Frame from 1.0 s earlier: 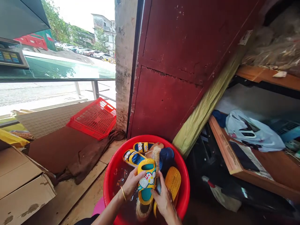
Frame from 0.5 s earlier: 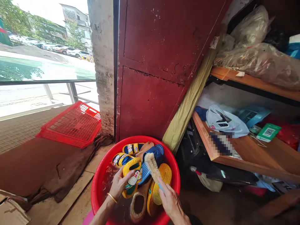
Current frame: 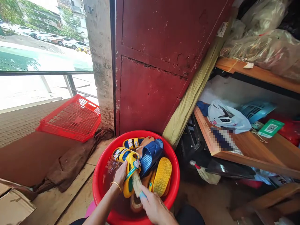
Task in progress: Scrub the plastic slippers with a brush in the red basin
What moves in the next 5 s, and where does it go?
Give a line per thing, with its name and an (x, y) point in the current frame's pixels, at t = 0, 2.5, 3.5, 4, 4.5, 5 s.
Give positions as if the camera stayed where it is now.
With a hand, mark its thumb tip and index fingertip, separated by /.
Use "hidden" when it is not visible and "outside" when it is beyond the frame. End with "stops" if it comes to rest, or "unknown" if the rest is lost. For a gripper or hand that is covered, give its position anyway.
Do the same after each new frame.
scrub brush with blue handle: (138, 186) (163, 174) hidden hidden (143, 161) (146, 178)
yellow child's slipper with blue insole: (121, 154) (124, 159) hidden hidden (134, 169) (127, 171)
right hand: (142, 200)/(137, 187) (163, 192)/(163, 181) unknown

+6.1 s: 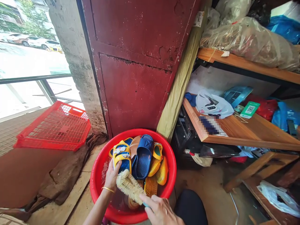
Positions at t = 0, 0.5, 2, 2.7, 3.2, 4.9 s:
scrub brush with blue handle: (130, 187) (144, 186) (167, 167) (166, 167) (156, 171) (142, 189)
yellow child's slipper with blue insole: (122, 159) hidden (165, 167) stops
yellow child's slipper with blue insole: (126, 142) (126, 142) (121, 143) (122, 167) (136, 178) (131, 172)
right hand: (150, 204)/(142, 191) (159, 208)/(152, 196) (169, 184)/(168, 172) (169, 186)/(169, 172) (161, 193)/(158, 177) (156, 215)/(146, 200)

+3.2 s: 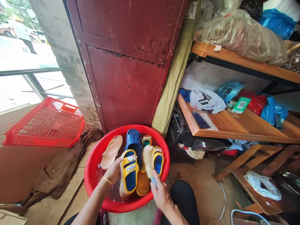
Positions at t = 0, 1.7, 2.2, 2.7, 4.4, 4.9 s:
scrub brush with blue handle: (149, 164) (135, 181) (151, 167) (164, 156) (151, 148) (148, 152)
yellow child's slipper with blue insole: (129, 171) (124, 165) (118, 161) (106, 160) (120, 157) (120, 157)
left hand: (127, 157)/(128, 156) (118, 157)/(123, 157) (109, 149)/(111, 152) (115, 152)/(106, 148) (130, 153)/(122, 142) (132, 160)/(132, 149)
right hand: (153, 183)/(151, 169) (148, 203)/(139, 191) unknown

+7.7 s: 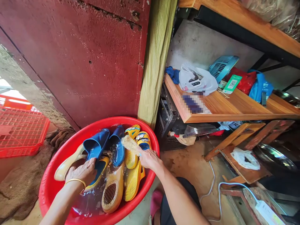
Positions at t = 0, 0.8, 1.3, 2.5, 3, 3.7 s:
scrub brush with blue handle: hidden (133, 141) (134, 139) (135, 134) (135, 134) (135, 138)
large blue slipper: (96, 146) (91, 154) stops
large blue slipper: (118, 145) (113, 138) (101, 146) (120, 157) (123, 157) (112, 152)
left hand: (93, 169)/(95, 161) (109, 149)/(109, 148) (85, 156)/(88, 156) (117, 167)/(113, 164) (120, 162)/(116, 165) (107, 156)/(105, 155)

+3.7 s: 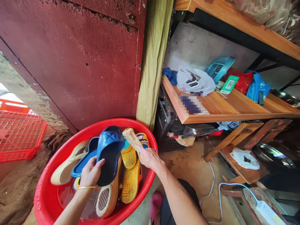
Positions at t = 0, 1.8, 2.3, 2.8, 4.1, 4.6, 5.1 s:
scrub brush with blue handle: (133, 140) (121, 155) (122, 156) (121, 159) (120, 162) stops
left hand: (104, 159)/(102, 158) (107, 161)/(103, 157) (108, 162)/(104, 159) (108, 164)/(106, 166) unknown
right hand: (142, 154)/(137, 146) (130, 174)/(125, 160) (131, 172)/(127, 163) (130, 172)/(126, 165) (126, 177)/(124, 165) (125, 178)/(123, 165) (122, 183)/(121, 168)

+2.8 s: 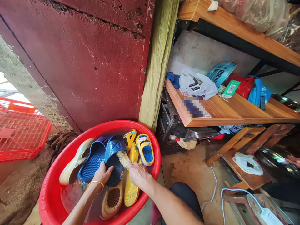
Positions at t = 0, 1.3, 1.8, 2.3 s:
right hand: (133, 173)/(129, 167) (129, 178)/(126, 167) (128, 180)/(126, 166) (124, 184)/(124, 169)

